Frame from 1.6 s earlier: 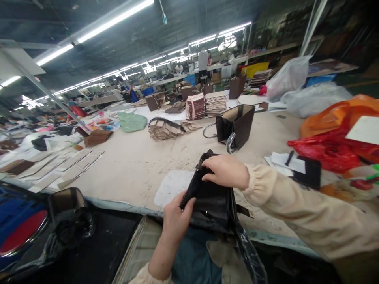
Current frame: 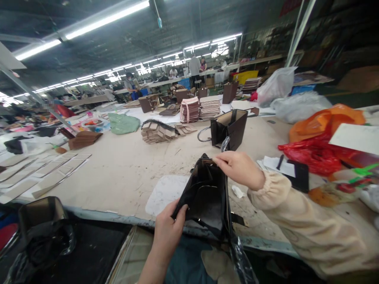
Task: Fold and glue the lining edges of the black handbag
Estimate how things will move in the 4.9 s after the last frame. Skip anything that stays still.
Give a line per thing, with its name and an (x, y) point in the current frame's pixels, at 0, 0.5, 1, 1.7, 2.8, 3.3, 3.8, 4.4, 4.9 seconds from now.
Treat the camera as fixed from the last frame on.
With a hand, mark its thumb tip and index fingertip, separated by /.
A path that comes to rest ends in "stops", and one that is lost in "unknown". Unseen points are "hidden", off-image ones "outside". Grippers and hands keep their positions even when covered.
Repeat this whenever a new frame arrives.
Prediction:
right hand: (214, 160)/(217, 167) (239, 190)/(235, 181) (233, 167)/(232, 167) (193, 174)/(191, 176) (193, 175)/(190, 177) (191, 180)/(189, 178) (196, 175)/(190, 181) (197, 173)/(184, 166) (193, 172)/(194, 171)

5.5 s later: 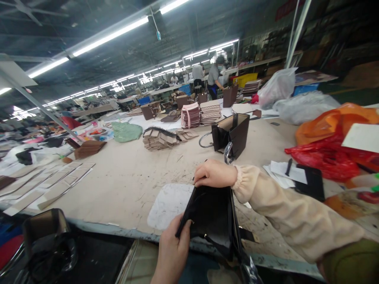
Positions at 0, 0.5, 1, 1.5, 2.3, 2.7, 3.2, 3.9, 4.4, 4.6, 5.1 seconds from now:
left hand: (189, 223)/(191, 215) (189, 223)/(191, 215) (189, 222)/(190, 216) (189, 223)/(190, 216) (189, 222)/(191, 215) (188, 222)/(187, 212) (188, 218)/(186, 208) (184, 212)/(182, 208) (184, 211)/(183, 206) stops
right hand: (196, 186)/(196, 187) (196, 188)/(193, 189) (198, 188)/(187, 181) (197, 188)/(187, 182) (197, 189)/(188, 183) (202, 181)/(187, 178) (200, 200)/(200, 191) (198, 192)/(202, 192) (200, 195)/(200, 195) (200, 192)/(201, 193) (199, 202)/(194, 196)

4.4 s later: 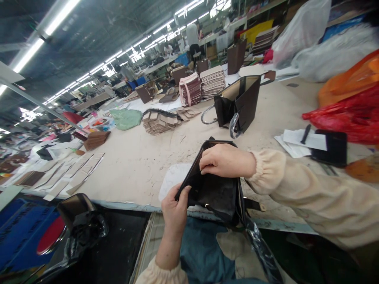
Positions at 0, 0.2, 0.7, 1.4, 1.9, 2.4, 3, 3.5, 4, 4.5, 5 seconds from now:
left hand: (188, 187)/(188, 184) (190, 188)/(188, 182) (189, 188)/(187, 181) (187, 187)/(186, 183) (187, 186)/(187, 184) (187, 186)/(187, 186) (188, 186)/(190, 187) (189, 174)/(188, 180) stops
right hand: (203, 171)/(204, 172) (204, 169)/(204, 170) (203, 178)/(197, 173) (199, 168)/(202, 168) (197, 167)/(203, 167) (197, 167)/(204, 166) (196, 166)/(204, 166) (198, 167)/(202, 164) (204, 154)/(208, 155) (202, 153)/(206, 153) (202, 152)/(199, 147)

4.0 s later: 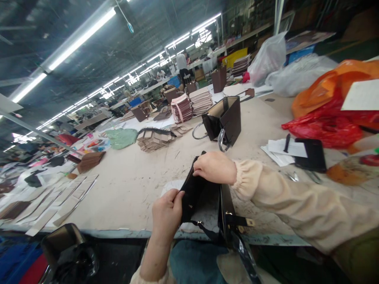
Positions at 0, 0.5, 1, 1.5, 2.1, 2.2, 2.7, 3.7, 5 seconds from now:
left hand: (181, 192)/(181, 202) (182, 194)/(181, 204) (183, 194)/(181, 204) (186, 186)/(186, 188) (180, 190)/(176, 199) (179, 189)/(174, 199) (179, 189)/(174, 198) (181, 192)/(175, 200) (183, 180)/(180, 190)
right hand: (195, 172)/(199, 172) (193, 171)/(197, 170) (192, 170)/(190, 165) (192, 170)/(193, 170) (190, 168)/(190, 168) (190, 169)/(186, 163) (190, 170)/(192, 170) (189, 168)/(186, 163) (196, 162)/(201, 162)

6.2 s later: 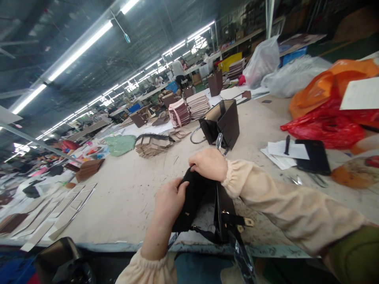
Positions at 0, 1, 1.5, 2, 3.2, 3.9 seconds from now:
left hand: (185, 183)/(185, 188) (179, 170)/(183, 176) (181, 184)/(184, 182) (183, 167)/(183, 184) (189, 177)/(188, 185) (190, 169)/(188, 174)
right hand: (192, 167)/(194, 167) (192, 169)/(194, 168) (192, 168)/(194, 168) (191, 168)/(194, 168) (195, 165)/(198, 164) (216, 175)/(211, 162)

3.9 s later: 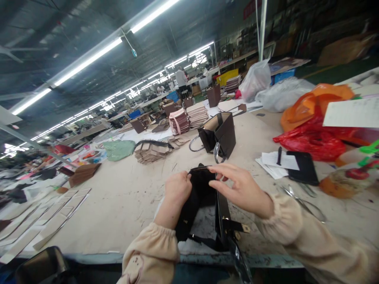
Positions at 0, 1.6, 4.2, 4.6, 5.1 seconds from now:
black handbag: (203, 208) (218, 242) (202, 232) (204, 230) (208, 232)
left hand: (189, 175)/(187, 180) (189, 252)/(200, 268) (180, 217)/(181, 215) (174, 213)/(173, 211) (191, 207)/(191, 206)
right hand: (213, 182)/(209, 169) (236, 211)/(220, 198) unknown

